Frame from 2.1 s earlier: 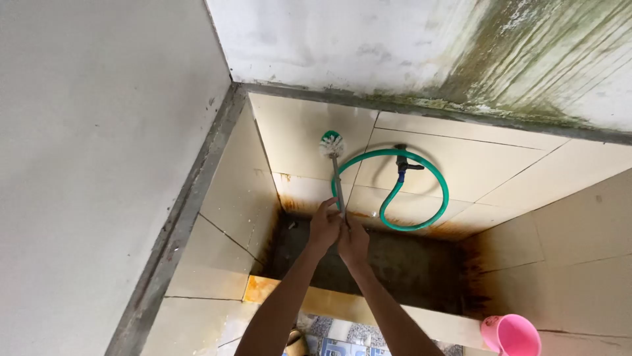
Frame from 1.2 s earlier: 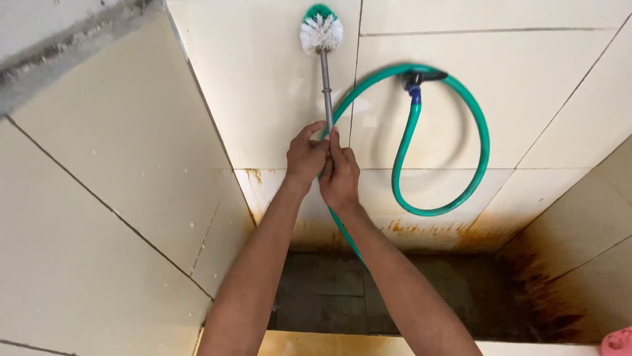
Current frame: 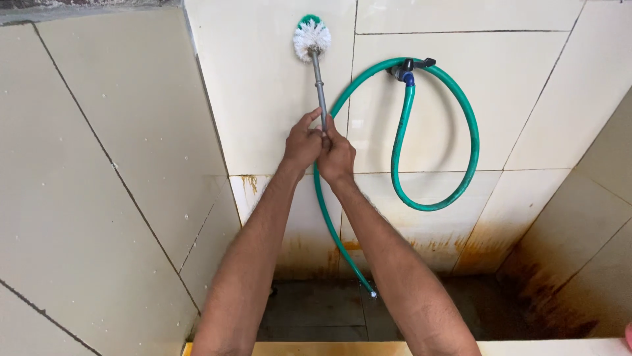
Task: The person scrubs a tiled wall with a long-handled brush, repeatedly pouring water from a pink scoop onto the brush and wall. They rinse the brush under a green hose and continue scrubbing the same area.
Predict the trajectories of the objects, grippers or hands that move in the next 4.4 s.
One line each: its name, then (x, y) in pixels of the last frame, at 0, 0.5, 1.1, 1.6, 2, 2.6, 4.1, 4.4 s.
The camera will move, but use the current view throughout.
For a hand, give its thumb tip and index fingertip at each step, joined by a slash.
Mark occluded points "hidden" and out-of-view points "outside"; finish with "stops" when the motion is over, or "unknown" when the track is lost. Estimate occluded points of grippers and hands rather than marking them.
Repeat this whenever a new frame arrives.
grey-handled brush with white and green bristles: (319, 82) (343, 119) (342, 76) (321, 132) (355, 56) (336, 47) (311, 123) (299, 153)
left hand: (319, 127)/(321, 108) (342, 160)/(344, 144) (339, 114)/(343, 108) (321, 168)/(325, 166) (349, 91)/(353, 93) (319, 79)/(335, 87) (295, 143)/(315, 157) (294, 184)/(302, 185)
right hand: (324, 136)/(327, 117) (345, 167)/(348, 145) (346, 125)/(346, 102) (328, 178)/(328, 172) (355, 106)/(351, 98) (341, 100)/(336, 88) (317, 168)/(315, 158) (305, 196)/(305, 183)

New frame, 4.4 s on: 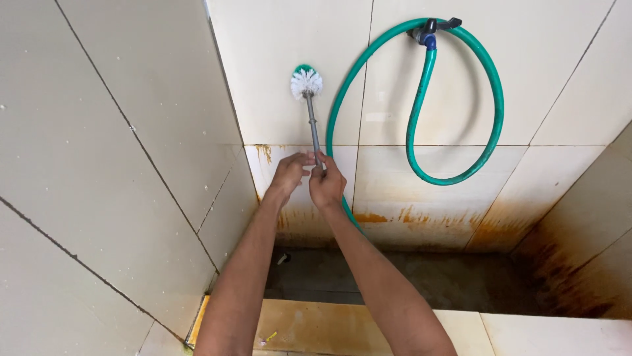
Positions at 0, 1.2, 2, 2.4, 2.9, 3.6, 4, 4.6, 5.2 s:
grey-handled brush with white and green bristles: (312, 121) (313, 120) (332, 120) (317, 95) (317, 49) (313, 43) (307, 36) (297, 62) (297, 94)
left hand: (306, 152)/(314, 154) (317, 129)/(324, 151) (321, 133)/(337, 154) (302, 106)/(323, 128) (309, 72)/(328, 88) (304, 56)/(326, 80) (298, 54)/(322, 72) (285, 70)/(316, 96) (287, 108)/(314, 127)
right hand: (317, 165)/(317, 152) (323, 163)/(320, 157) (338, 165)/(335, 161) (325, 138)/(321, 131) (327, 99)/(324, 92) (325, 92)/(319, 88) (322, 83)/(316, 79) (314, 109)/(310, 105) (312, 136)/(309, 133)

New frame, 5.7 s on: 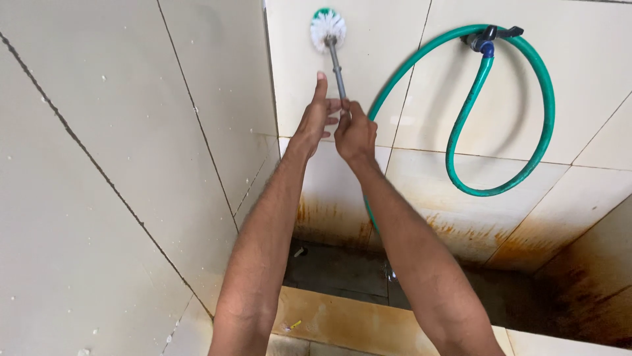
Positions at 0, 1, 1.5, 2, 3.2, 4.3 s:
grey-handled brush with white and green bristles: (337, 69) (330, 134) (396, 44) (356, 147) (344, 123) (490, 293)
left hand: (320, 70)/(344, 100) (323, 130)/(338, 162) (386, 59)/(397, 81) (343, 149)/(359, 176) (351, 147)/(350, 147) (516, 327)/(503, 329)
right hand: (343, 112)/(340, 108) (338, 169)/(335, 165) (396, 92)/(392, 85) (361, 181)/(357, 175) (357, 166)/(359, 155) outside

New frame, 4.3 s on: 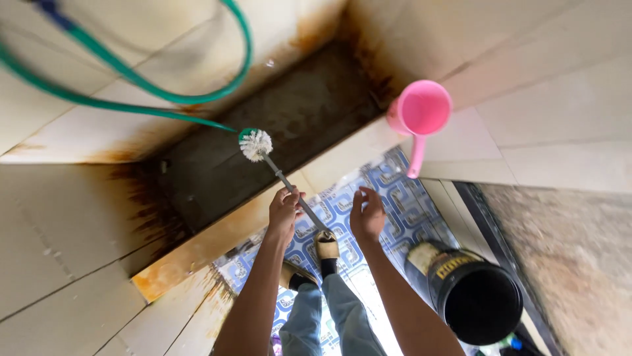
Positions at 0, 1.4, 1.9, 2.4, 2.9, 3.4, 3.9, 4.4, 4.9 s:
grey-handled brush with white and green bristles: (278, 173) (248, 175) (186, 207) (163, 216) (161, 220) (160, 221) (162, 221) (162, 221) (153, 222)
pink plastic water scoop: (421, 113) (298, 130) (209, 156) (161, 172) (144, 180) (123, 165) (116, 159) (110, 157) (101, 155)
left hand: (296, 190)/(294, 188) (261, 194)/(263, 190) (201, 220)/(205, 216) (177, 229)/(183, 224) (175, 233)/(180, 228) (172, 233)/(179, 230) (174, 234)/(180, 232) (172, 237)/(180, 234) (164, 237)/(177, 234)
right hand: (360, 192)/(359, 189) (317, 162)/(322, 175) (237, 179)/(253, 186) (194, 197)/(214, 203) (185, 205)/(209, 205) (164, 199)/(186, 194) (155, 196)/(178, 190) (149, 194)/(174, 191) (144, 194)/(167, 192)

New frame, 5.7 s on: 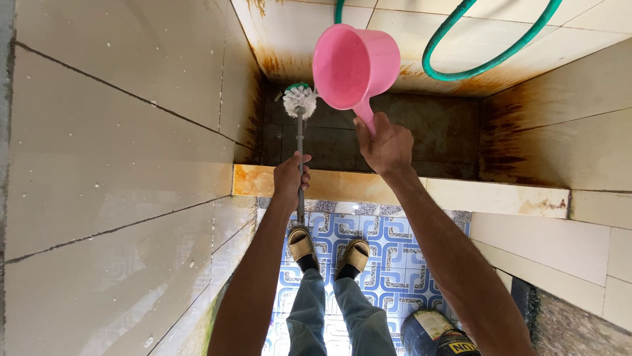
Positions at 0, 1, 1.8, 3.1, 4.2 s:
grey-handled brush with white and green bristles: (299, 138) (305, 146) (299, 152) (316, 156) (350, 167)
pink plastic water scoop: (355, 69) (373, 60) (376, 65) (422, 114) (505, 181)
left hand: (297, 154)/(309, 158) (303, 166)/(306, 165) (297, 169)/(299, 169) (309, 171)/(318, 170) (343, 179)/(350, 182)
right hand: (357, 122)/(376, 132) (374, 116)/(389, 127) (375, 121)/(393, 131) (408, 157)/(415, 174) (481, 203)/(476, 213)

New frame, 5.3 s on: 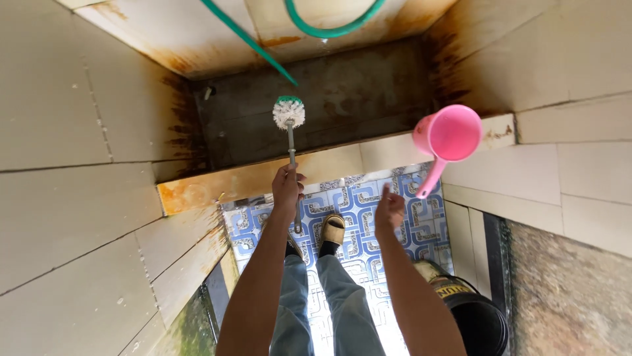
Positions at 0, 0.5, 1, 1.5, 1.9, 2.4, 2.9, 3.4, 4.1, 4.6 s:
grey-handled brush with white and green bristles: (292, 152) (358, 145) (382, 143) (302, 133) (254, 147) (235, 151) (169, 47) outside outside outside
left hand: (290, 166)/(297, 166) (353, 159)/(357, 159) (377, 159)/(379, 157) (304, 154)/(308, 148) (262, 165)/(265, 158) (249, 172)/(252, 163) (201, 89)/(190, 71) outside (178, 20)/outside (140, 8)/outside
right hand: (384, 184)/(385, 196) (376, 182)/(381, 188) (371, 191)/(362, 205) (312, 181)/(309, 194) (277, 190)/(274, 194) (265, 191)/(262, 193) (206, 111)/(198, 85) outside (201, 38)/(180, 12) (162, 36)/(148, 15)

